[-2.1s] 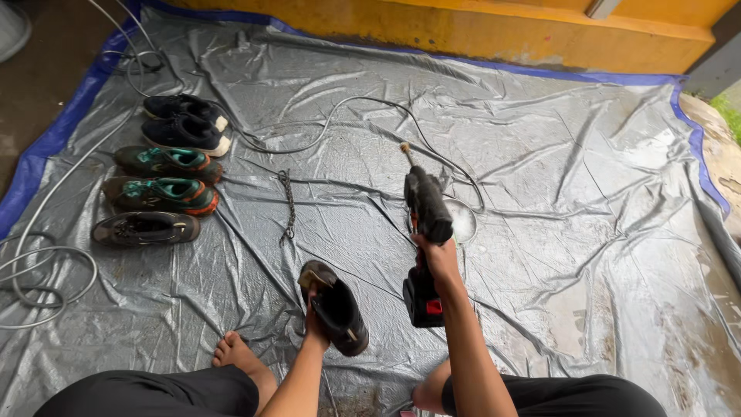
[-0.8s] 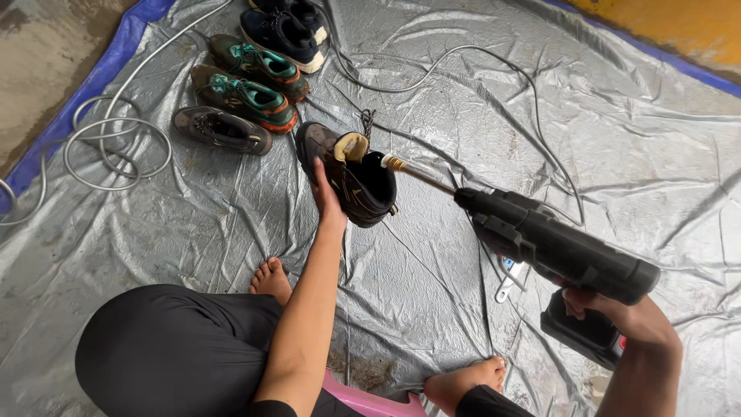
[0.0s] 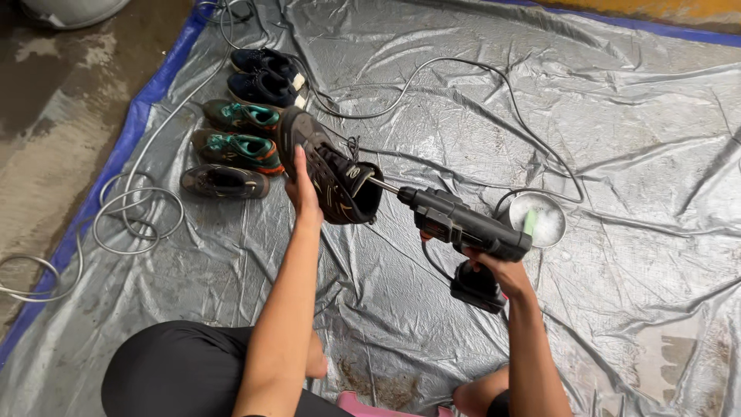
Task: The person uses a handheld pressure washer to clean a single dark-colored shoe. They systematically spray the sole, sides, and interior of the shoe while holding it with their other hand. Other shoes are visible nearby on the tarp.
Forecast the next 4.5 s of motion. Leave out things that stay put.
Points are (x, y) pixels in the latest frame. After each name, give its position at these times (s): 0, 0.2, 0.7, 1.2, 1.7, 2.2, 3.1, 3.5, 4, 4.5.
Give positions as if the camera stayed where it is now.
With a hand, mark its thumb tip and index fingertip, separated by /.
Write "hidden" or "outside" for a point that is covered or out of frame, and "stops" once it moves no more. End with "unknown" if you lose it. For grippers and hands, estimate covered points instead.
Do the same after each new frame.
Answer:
dark brown shoe with gold stripes: (328, 168) (329, 177) (301, 170) (300, 173) (298, 178) (306, 171) (347, 170) (342, 172) (338, 180) (338, 181)
black cordless pressure washer gun: (465, 229) (465, 236) (465, 232) (472, 231) (455, 227) (471, 229) (514, 231) (520, 232) (509, 230) (507, 235)
left hand: (302, 142)/(305, 156) (292, 149)/(315, 164) (249, 144)/(280, 153) (241, 145)/(276, 139) (243, 165)/(293, 153) (252, 157)/(288, 142) (309, 145)/(324, 157) (302, 148)/(321, 160) (297, 155)/(318, 172) (296, 153)/(315, 171)
right hand: (463, 252)/(469, 268) (463, 260)/(470, 275) (464, 256)/(473, 271) (473, 259)/(481, 264) (460, 259)/(475, 238) (478, 257)/(494, 239) (511, 253)/(525, 256) (523, 267)/(522, 256) (504, 255)/(512, 256) (504, 257)/(516, 245)

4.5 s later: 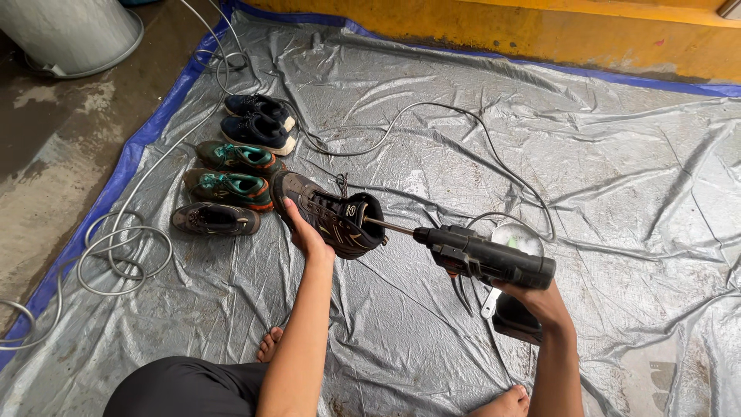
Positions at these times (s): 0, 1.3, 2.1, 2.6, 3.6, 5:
dark brown shoe with gold stripes: (328, 214) (322, 212) (354, 218) (356, 224) (348, 230) (398, 231)
black cordless pressure washer gun: (487, 261) (485, 261) (505, 271) (517, 274) (518, 273) (483, 281)
left hand: (289, 189)/(305, 205) (284, 190)/(296, 201) (359, 203)/(344, 199) (344, 205)/(346, 218) (321, 208)/(333, 220) (390, 249)/(380, 256)
right hand: (486, 281)/(497, 270) (496, 279)/(494, 274) (522, 292)/(531, 282) (535, 298)/(545, 287) (536, 296)/(549, 288) (478, 307)/(495, 319)

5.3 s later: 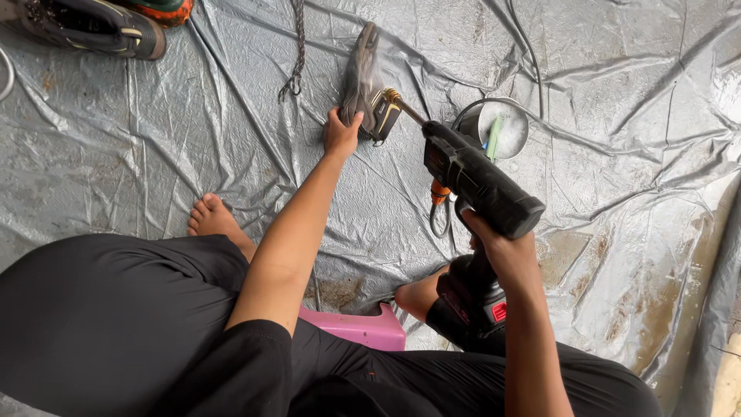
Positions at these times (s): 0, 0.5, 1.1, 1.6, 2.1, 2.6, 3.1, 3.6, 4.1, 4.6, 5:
dark brown shoe with gold stripes: (367, 87) (369, 87) (368, 99) (366, 118) (366, 110) (372, 104) stops
black cordless pressure washer gun: (479, 188) (461, 159) (457, 148) (459, 169) (449, 191) (469, 141) (489, 124) (529, 159) (522, 170) (514, 176) (505, 182)
left hand: (362, 111)/(338, 108) (360, 106)/(337, 110) (355, 118)/(339, 114) (370, 166)/(348, 130) (386, 180)/(367, 136) (387, 170)/(368, 131) (383, 174)/(367, 131) (380, 174)/(368, 131) (360, 170)/(358, 175) (336, 142)/(336, 143) (340, 138)/(342, 158)
right hand: (461, 215)/(469, 232) (442, 186)/(447, 205) (437, 172)/(442, 187) (437, 188)/(443, 203) (428, 215)/(438, 233) (440, 160)/(460, 182) (473, 157)/(495, 164) (525, 193)/(547, 198) (524, 204)/(544, 200) (516, 213)/(543, 208) (507, 216)/(533, 211)

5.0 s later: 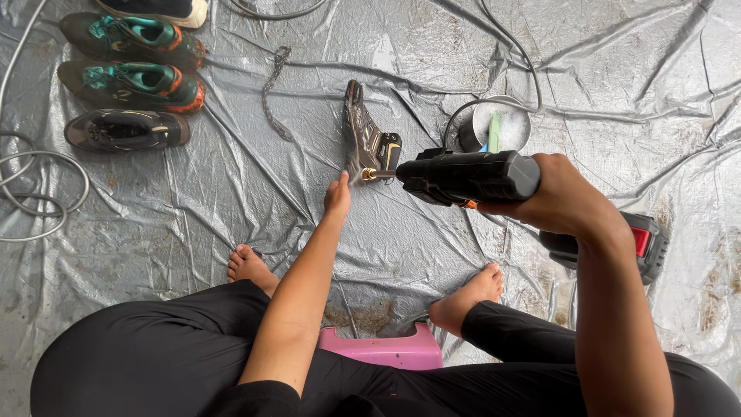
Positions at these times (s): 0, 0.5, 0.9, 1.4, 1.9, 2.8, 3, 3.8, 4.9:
black cordless pressure washer gun: (474, 180) (472, 180) (480, 169) (488, 173) (494, 158) (507, 161) (509, 164) (507, 165) (485, 169)
left hand: (343, 172)/(349, 189) (352, 166)/(351, 180) (353, 167)/(349, 178) (353, 167)/(349, 177) (353, 166)/(351, 179) (354, 167)/(351, 177) (354, 167)/(351, 178) (354, 167)/(351, 178) (353, 166)/(343, 163)
right hand: (483, 212)/(510, 202) (480, 211)/(508, 199) (492, 202)/(516, 197) (499, 205)/(522, 198) (501, 189)/(526, 183) (515, 193)/(531, 183) (517, 199)/(533, 189) (517, 199)/(534, 192) (497, 202)/(520, 195)

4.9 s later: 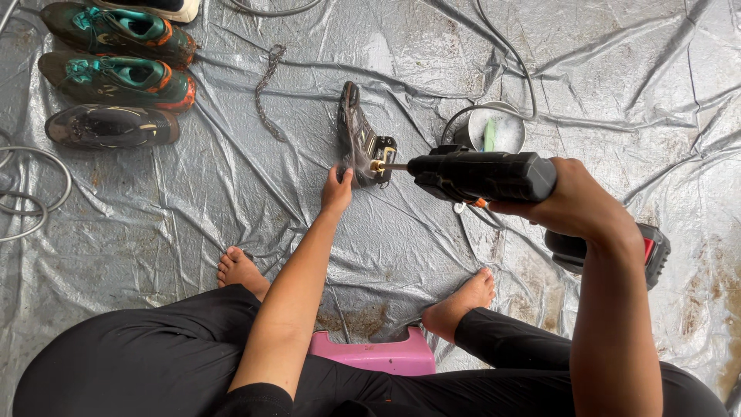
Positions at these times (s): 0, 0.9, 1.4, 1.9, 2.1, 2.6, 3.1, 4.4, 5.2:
black cordless pressure washer gun: (485, 178) (470, 145) (457, 127) (454, 125) (452, 124) (448, 121) (457, 142) (445, 197) (439, 204)
left hand: (348, 169)/(338, 165) (376, 167)/(341, 148) (376, 168)/(341, 147) (375, 171)/(342, 151) (376, 171)/(343, 152) (375, 171)/(342, 152) (370, 173)/(340, 152) (355, 197)/(343, 180) (351, 195)/(344, 181)
right hand: (496, 212)/(519, 206) (472, 178)/(494, 182) (452, 155)/(478, 169) (447, 150)/(471, 164) (450, 150)/(473, 162) (443, 147)/(465, 157) (456, 172)/(480, 184) (447, 221)/(471, 225) (445, 228)/(469, 228)

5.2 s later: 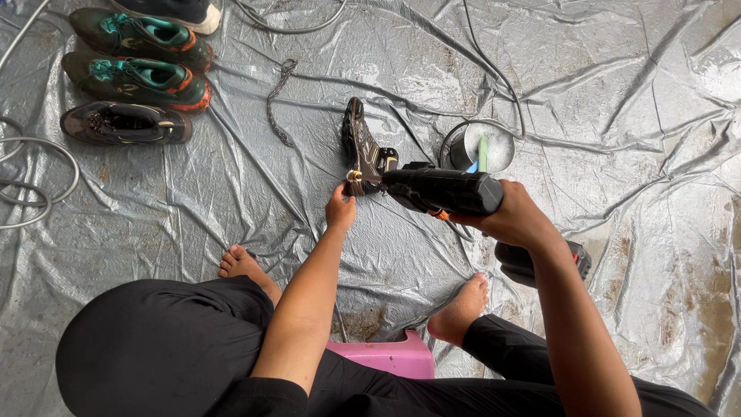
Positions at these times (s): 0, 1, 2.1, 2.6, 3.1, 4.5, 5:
black cordless pressure washer gun: (447, 192) (447, 166) (441, 160) (451, 151) (476, 144) (475, 161) (478, 166)
left hand: (353, 198)/(346, 185) (355, 178)/(344, 174) (357, 178)/(346, 173) (368, 177)/(347, 174) (372, 167)/(348, 168) (361, 186)/(336, 167) (354, 180)/(334, 167)
right hand: (452, 213)/(473, 215) (454, 191)/(476, 200) (441, 186)/(466, 196) (445, 177)/(466, 193) (466, 172)/(488, 186) (469, 186)/(495, 201) (472, 193)/(496, 207)

